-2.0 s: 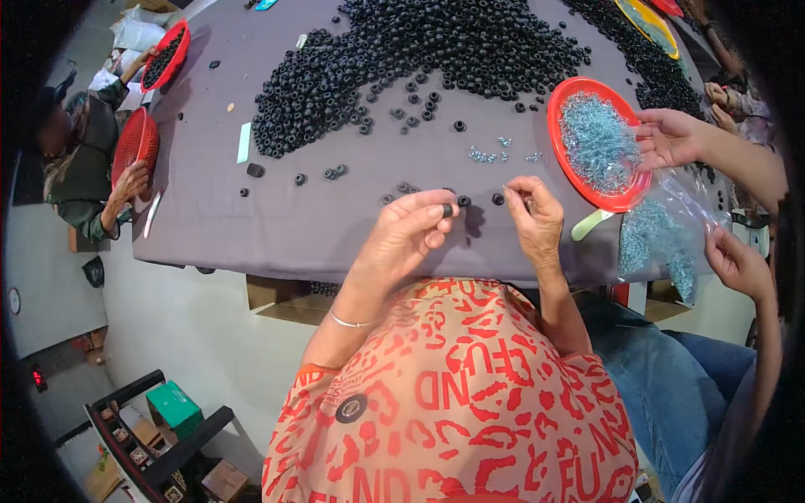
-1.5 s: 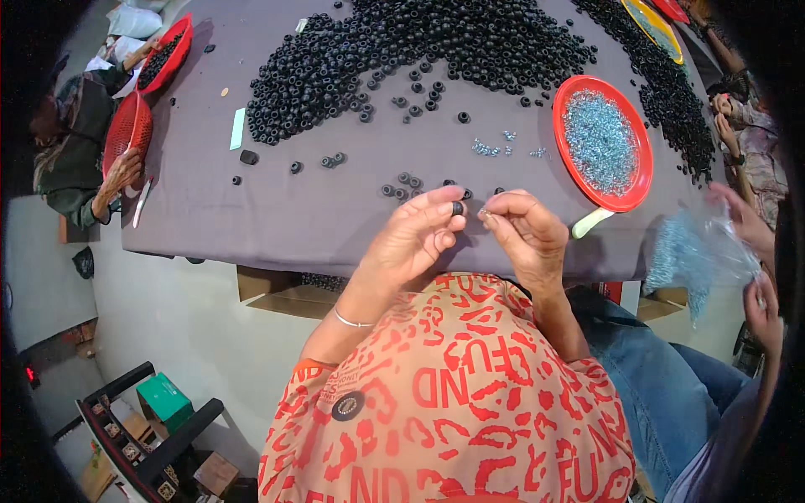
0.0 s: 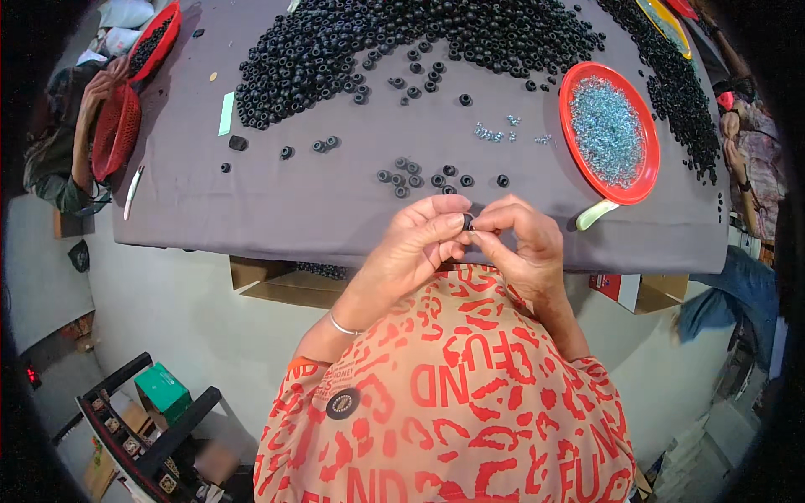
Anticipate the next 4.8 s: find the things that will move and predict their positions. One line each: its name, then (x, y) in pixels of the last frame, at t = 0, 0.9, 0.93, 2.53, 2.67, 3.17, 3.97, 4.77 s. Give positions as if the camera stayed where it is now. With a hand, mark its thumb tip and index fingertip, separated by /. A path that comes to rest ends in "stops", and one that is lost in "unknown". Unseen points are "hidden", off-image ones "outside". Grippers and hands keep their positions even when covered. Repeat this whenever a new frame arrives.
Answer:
black plastic cap: (467, 221) (437, 275) (434, 272) (454, 203) (463, 204) (464, 221) (453, 226) (453, 279)
small black plastic plunger: hidden hidden hidden (501, 182) (508, 192) (483, 225) (464, 228) hidden
left hand: (451, 217)/(463, 205) (430, 268)/(442, 272) (428, 266)/(439, 270) (439, 196)/(459, 199) (448, 198)/(465, 202) (444, 216)/(467, 216) (441, 226)/(456, 225) (442, 267)/(452, 277)
right hand: (480, 236)/(483, 226) (442, 285)/(445, 268) (440, 283)/(442, 264) (503, 194)/(502, 172) (507, 205)/(510, 182) (491, 234)/(496, 220) (467, 233)/(477, 225) (454, 291)/(461, 272)

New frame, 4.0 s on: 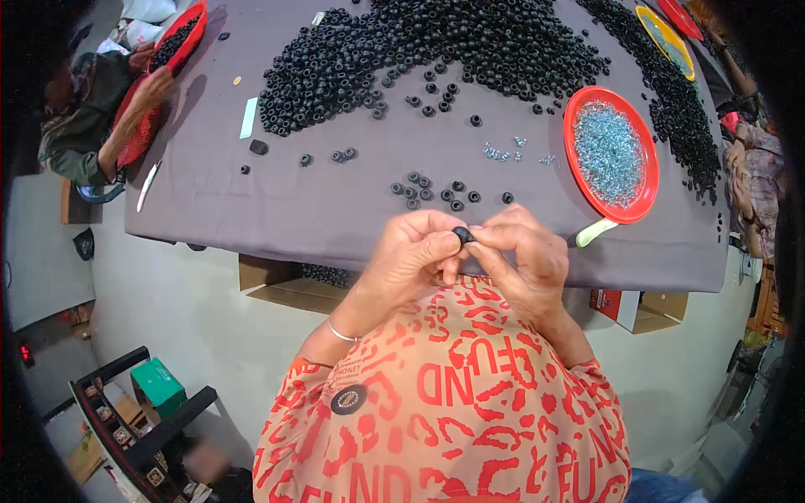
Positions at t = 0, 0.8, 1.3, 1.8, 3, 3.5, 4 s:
black plastic cap: (460, 235) (457, 285) (446, 278) hidden hidden hidden hidden
left hand: (450, 235)/(464, 235) (448, 274)/(457, 285) (440, 274)/(450, 284) (354, 162)/(343, 157) (359, 173)/(345, 162) unknown
right hand: (473, 242)/(483, 235) (459, 297)/(466, 279) (450, 289)/(453, 273) (463, 219)/(462, 202) (468, 113)/(465, 86) (423, 128)/(415, 106) (498, 179)/(494, 159)

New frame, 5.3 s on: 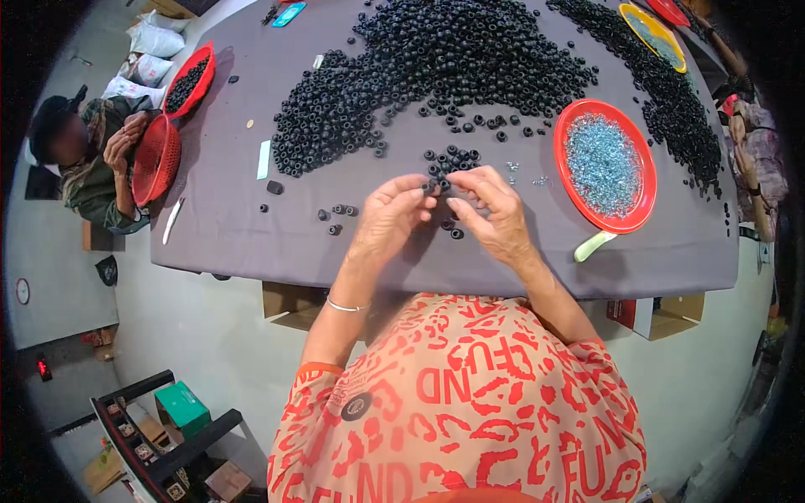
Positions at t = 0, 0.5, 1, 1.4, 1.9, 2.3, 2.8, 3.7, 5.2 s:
black plastic cap: (429, 189) (450, 219) hidden hidden hidden hidden hidden hidden (446, 224)
small metal spring: hidden hidden hidden hidden (485, 214) (479, 218) (473, 208) (468, 209) (500, 212)
left hand: (415, 190)/(421, 178) (441, 219)/(446, 210) (421, 238)/(425, 229) (430, 240)/(434, 231) (466, 220)/(475, 214) (472, 215)/(472, 227) (465, 207)/(469, 220) (461, 203)/(462, 218) (434, 221)/(446, 209)
right hand: (460, 200)/(456, 178) (467, 221)/(466, 212) (521, 197)/(520, 188) (515, 186)/(516, 176) (497, 215)/(497, 205) (486, 221)/(484, 216) (482, 208)/(479, 205) (473, 210)/(472, 208) (503, 216)/(502, 213)

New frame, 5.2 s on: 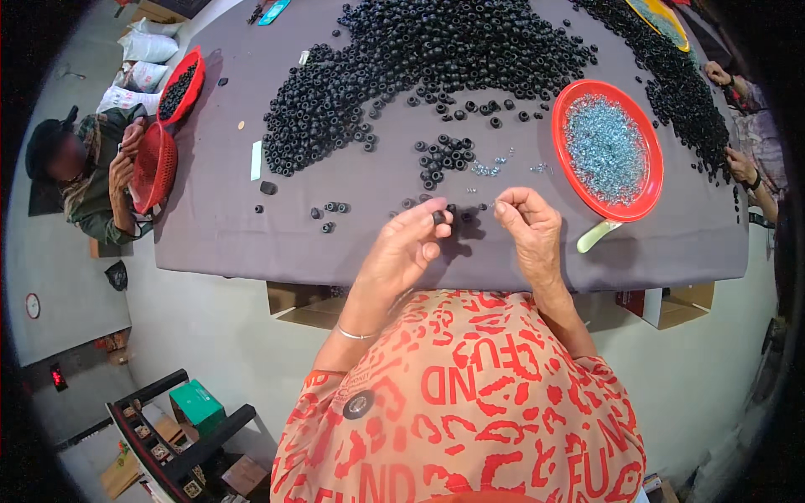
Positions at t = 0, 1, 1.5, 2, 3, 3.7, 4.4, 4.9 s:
black plastic cap: (439, 218) (443, 229) (446, 236) (459, 291) (429, 259) (448, 257) (448, 259) (447, 266)
small metal spring: (496, 202) (461, 229) (452, 237) hidden hidden hidden hidden hidden
small black plastic plunger: hidden hidden hidden hidden (489, 206) (485, 247) (471, 258) (465, 267)
left hand: (426, 215)/(439, 201) (430, 227)/(442, 215) (436, 235)/(440, 223) (454, 293)/(458, 289) (425, 258)/(435, 258) (442, 250)/(457, 247) (441, 251)/(457, 253) (446, 258)/(456, 260)
right hand: (499, 206)/(498, 203) (470, 228)/(470, 226) (461, 238)/(463, 235) (461, 303)/(456, 289) (490, 211)/(485, 203) (487, 260)/(490, 241) (474, 262)/(482, 253) (470, 265)/(476, 262)

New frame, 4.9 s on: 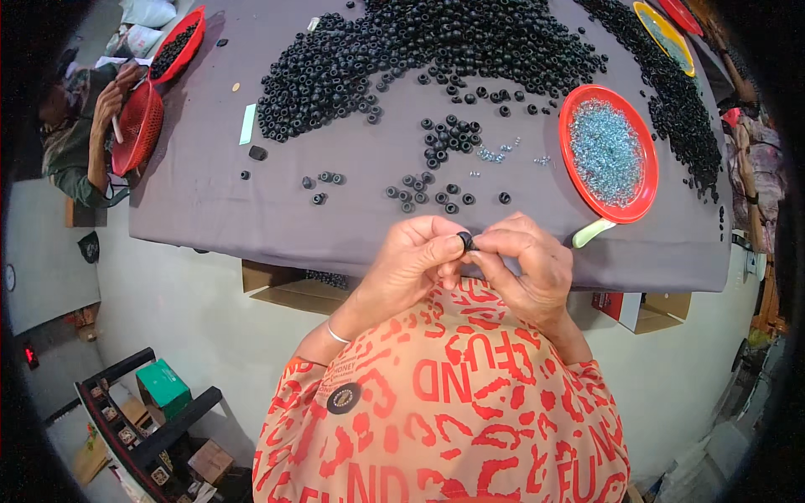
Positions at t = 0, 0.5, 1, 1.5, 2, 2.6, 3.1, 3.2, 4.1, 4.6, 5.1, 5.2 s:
black plastic cap: (464, 240) (456, 278) (456, 285) (391, 216) (343, 166) stops
black plastic cap: hidden hidden hidden hidden (454, 184) (450, 196) (453, 207) (453, 207) (457, 228) (450, 250) (453, 273) (455, 275)
small metal spring: hidden hidden hidden hidden hidden (490, 200) (475, 216) (473, 214) (464, 231) hidden hidden hidden
left hand: (454, 236)/(462, 240) (454, 267)/(452, 272) (454, 280)/(456, 290) (357, 195)/(350, 190) (445, 192)/(443, 180) (437, 198)/(448, 182) (443, 210)/(451, 193) (440, 210)/(449, 194) (446, 228)/(452, 210) (444, 247)/(446, 225) (448, 271)/(446, 246) (447, 272)/(450, 248)
right hand: (477, 246)/(487, 242) (468, 286)/(453, 254) (457, 296)/(461, 280) (490, 187)/(492, 180) (494, 181)/(496, 174) (495, 203)/(493, 195) (483, 222)/(485, 210) (483, 222)/(486, 212) (470, 237)/(475, 230) (458, 258)/(463, 251) (458, 288)/(455, 270) (458, 288)/(455, 272)

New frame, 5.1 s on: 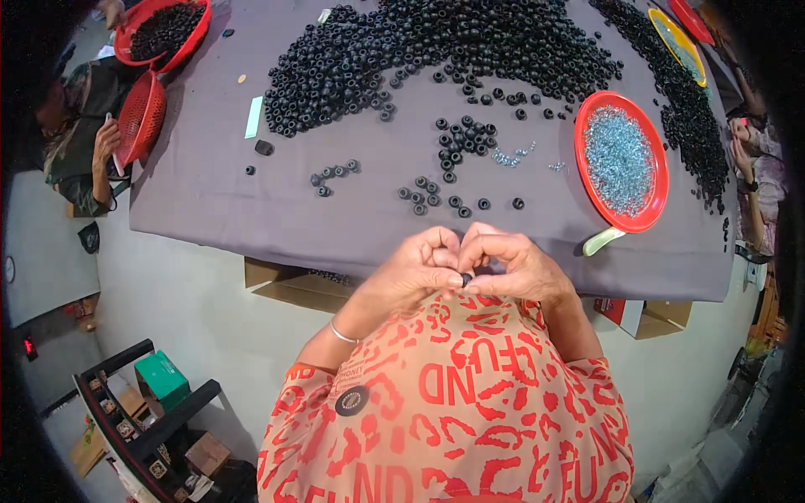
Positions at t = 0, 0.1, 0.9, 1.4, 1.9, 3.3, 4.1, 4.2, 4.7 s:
handful of black plastic caps: (464, 140) (464, 140) (448, 145) (457, 143) stops
black plastic cap: (465, 279) (467, 282) (436, 246) (432, 244) (430, 245) (431, 240) (447, 223) (452, 224) (469, 226)
small black plastic plunger: hidden hidden hidden hidden hidden hidden (497, 198) (503, 201) (501, 225)
left hand: (460, 277)/(458, 252) (460, 279)/(462, 253) (425, 242)/(434, 245) (422, 241)/(433, 238) (420, 241)/(429, 243) (421, 236)/(430, 240) (436, 220)/(447, 223) (441, 220)/(452, 223) (453, 221)/(469, 224)
right hand: (470, 294)/(467, 276) (470, 295)/(468, 278) (466, 165)/(459, 150) (498, 167)/(495, 158) (495, 126)/(493, 120) (474, 107)/(474, 101) (511, 197)/(500, 184) (518, 204)/(508, 190) (505, 235)/(505, 215)

